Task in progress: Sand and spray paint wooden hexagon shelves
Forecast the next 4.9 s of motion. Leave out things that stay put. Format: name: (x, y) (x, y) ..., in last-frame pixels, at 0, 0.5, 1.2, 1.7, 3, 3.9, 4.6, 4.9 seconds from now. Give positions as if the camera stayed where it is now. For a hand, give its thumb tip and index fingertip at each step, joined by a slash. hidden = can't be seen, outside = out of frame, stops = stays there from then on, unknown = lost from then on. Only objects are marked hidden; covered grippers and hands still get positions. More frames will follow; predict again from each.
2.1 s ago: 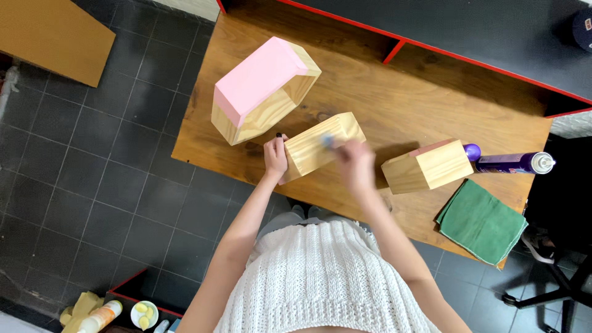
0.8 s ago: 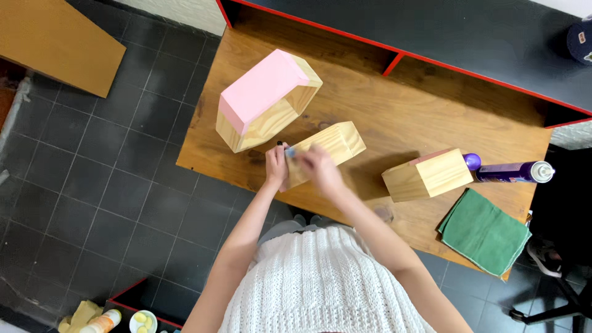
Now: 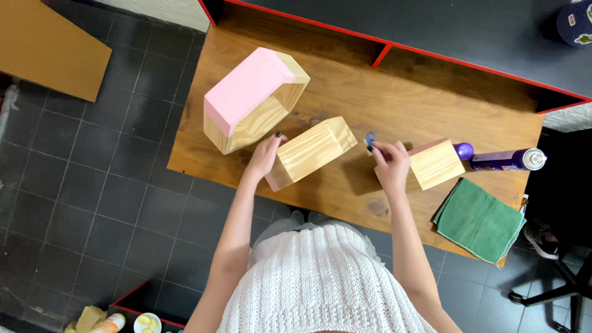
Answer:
small blue brush: (370, 141) (369, 159) (295, 163) (295, 163) (313, 131) (367, 144) (297, 160) (341, 128)
left hand: (278, 137)/(288, 144) (334, 124)/(321, 138) (271, 144)/(278, 160) (273, 144)/(279, 160) (272, 144)/(279, 160) (325, 136)/(312, 142) (270, 146)/(279, 156) (270, 145)/(280, 156)
right hand: (374, 149)/(374, 145) (372, 165)/(373, 160) (301, 171)/(302, 168) (301, 171)/(301, 170) (321, 141)/(320, 139) (372, 150)/(374, 147) (306, 168)/(306, 165) (350, 136)/(350, 135)

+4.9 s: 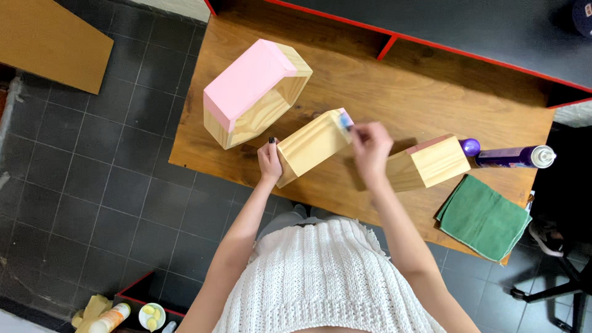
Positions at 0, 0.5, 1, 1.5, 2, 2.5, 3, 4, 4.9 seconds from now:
small blue brush: (345, 122) (345, 118) (339, 112) (349, 124) (339, 125) (343, 133) (351, 136) (390, 140) (240, 101)
medium wooden hexagon shelf: (314, 145) (313, 145) (313, 146) (314, 147) (311, 148) (310, 148) (313, 150) (363, 142) (360, 144)
left hand: (272, 139)/(282, 150) (271, 139)/(282, 150) (272, 139)/(281, 151) (271, 136)/(277, 151) (270, 137)/(276, 150) (269, 138)/(275, 151) (268, 136)/(273, 151) (322, 135)/(328, 145) (245, 130)/(194, 88)
right hand: (354, 130)/(354, 129) (351, 126)/(352, 126) (345, 120)/(346, 119) (353, 128)/(358, 125) (342, 131)/(347, 125) (345, 141)/(350, 134) (356, 143)/(360, 137) (392, 147)/(398, 145) (251, 109)/(247, 102)

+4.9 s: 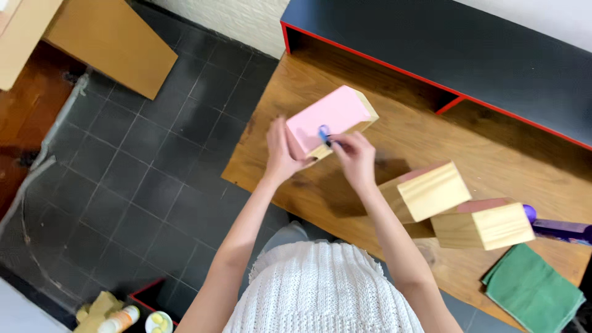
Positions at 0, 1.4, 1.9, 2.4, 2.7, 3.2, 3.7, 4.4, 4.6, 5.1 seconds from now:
small blue brush: (325, 136) (304, 121) (300, 114) (292, 113) (345, 82) (344, 87) (377, 111) (379, 140) (350, 125) (282, 139)
large pink and wood hexagon shelf: (329, 125) (324, 123) (325, 122) (325, 123) (324, 123) (322, 124) (323, 122) (319, 129) (316, 132) (309, 140)
left hand: (315, 161)/(282, 117) (296, 154)/(285, 112) (297, 154)/(285, 112) (297, 154)/(285, 112) (298, 153)/(284, 111) (298, 154)/(284, 112) (295, 154)/(284, 106) (310, 96)/(307, 113) (280, 111)/(282, 132) (265, 126)/(269, 144)
right hand: (332, 145)/(331, 138) (312, 132)/(307, 127) (309, 125)/(304, 119) (303, 124)/(298, 117) (356, 94)/(347, 90) (353, 98)/(346, 93) (381, 121)/(382, 116) (384, 146)/(385, 144) (356, 134)/(356, 131) (285, 149)/(289, 144)

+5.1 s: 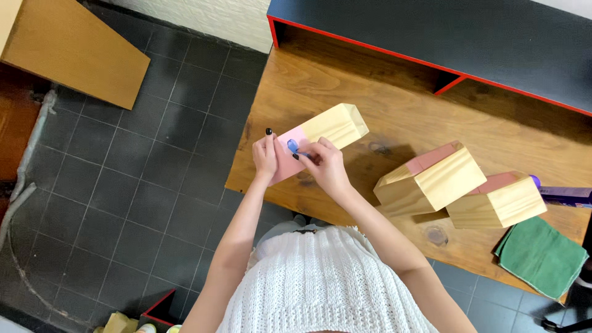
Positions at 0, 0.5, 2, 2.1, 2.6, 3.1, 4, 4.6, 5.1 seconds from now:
small blue brush: (293, 147) (339, 123) (310, 118) (353, 101) (381, 137) (365, 129) (336, 125) (313, 132) (313, 115)
left hand: (270, 133)/(276, 151) (270, 136)/(276, 153) (267, 137)/(279, 147) (269, 137)/(281, 144) (341, 107)/(330, 107) (304, 116)/(303, 132) (272, 134)/(278, 153) stops
right hand: (298, 156)/(302, 152) (345, 132)/(342, 131) (318, 135)/(311, 130) (359, 112)/(356, 108) (385, 141)/(386, 136) (372, 137)/(372, 131) (342, 131)/(338, 130) (318, 141)/(314, 138) (325, 123)/(319, 120)

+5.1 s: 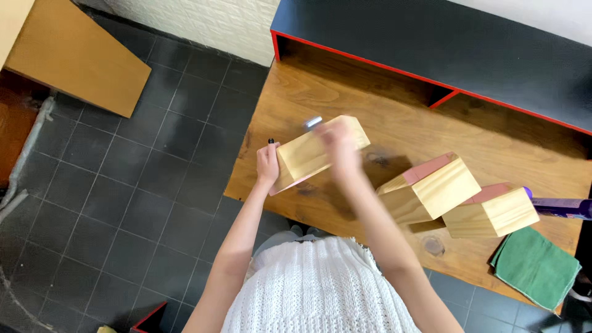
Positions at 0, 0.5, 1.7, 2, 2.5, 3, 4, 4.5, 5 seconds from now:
small blue brush: (314, 124) (319, 126) (293, 147) (327, 122) (374, 126) (378, 149) (312, 153) (312, 157) (298, 155)
left hand: (273, 143)/(278, 160) (273, 143)/(278, 161) (273, 143)/(279, 161) (273, 143)/(278, 161) (277, 141)/(284, 147) (343, 120)/(331, 131) (277, 148)/(279, 164) stops
right hand: (326, 132)/(320, 129) (333, 140)/(324, 136) (300, 158)/(295, 156) (334, 133)/(330, 132) (375, 135)/(377, 130) (383, 155)/(387, 152) (321, 161)/(320, 159) (322, 167)/(320, 163) (309, 163)/(307, 158)

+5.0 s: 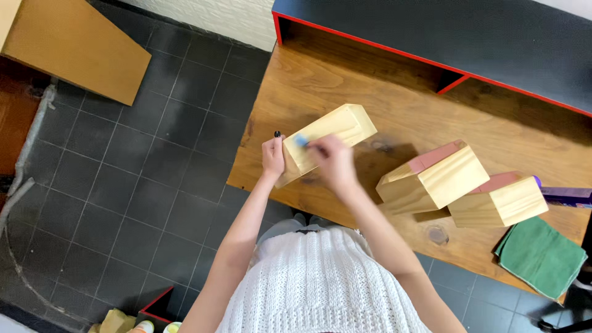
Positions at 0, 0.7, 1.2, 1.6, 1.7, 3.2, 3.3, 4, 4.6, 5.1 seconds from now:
small blue brush: (302, 142) (365, 104) (370, 105) (385, 137) (385, 140) (338, 124) (295, 152) (330, 130) (356, 102) (364, 107)
left hand: (281, 135)/(282, 153) (281, 135)/(283, 152) (282, 134)/(290, 142) (347, 110)/(335, 108) (349, 109)/(334, 118) (274, 134)/(273, 152) (273, 133)/(277, 152) stops
right hand: (313, 149)/(311, 145) (372, 113)/(373, 108) (377, 114)/(378, 110) (389, 142)/(394, 140) (390, 145)/(395, 142) (339, 131)/(334, 116) (306, 165)/(297, 155) (337, 139)/(326, 128) (359, 111)/(355, 99) (366, 114)/(362, 101)

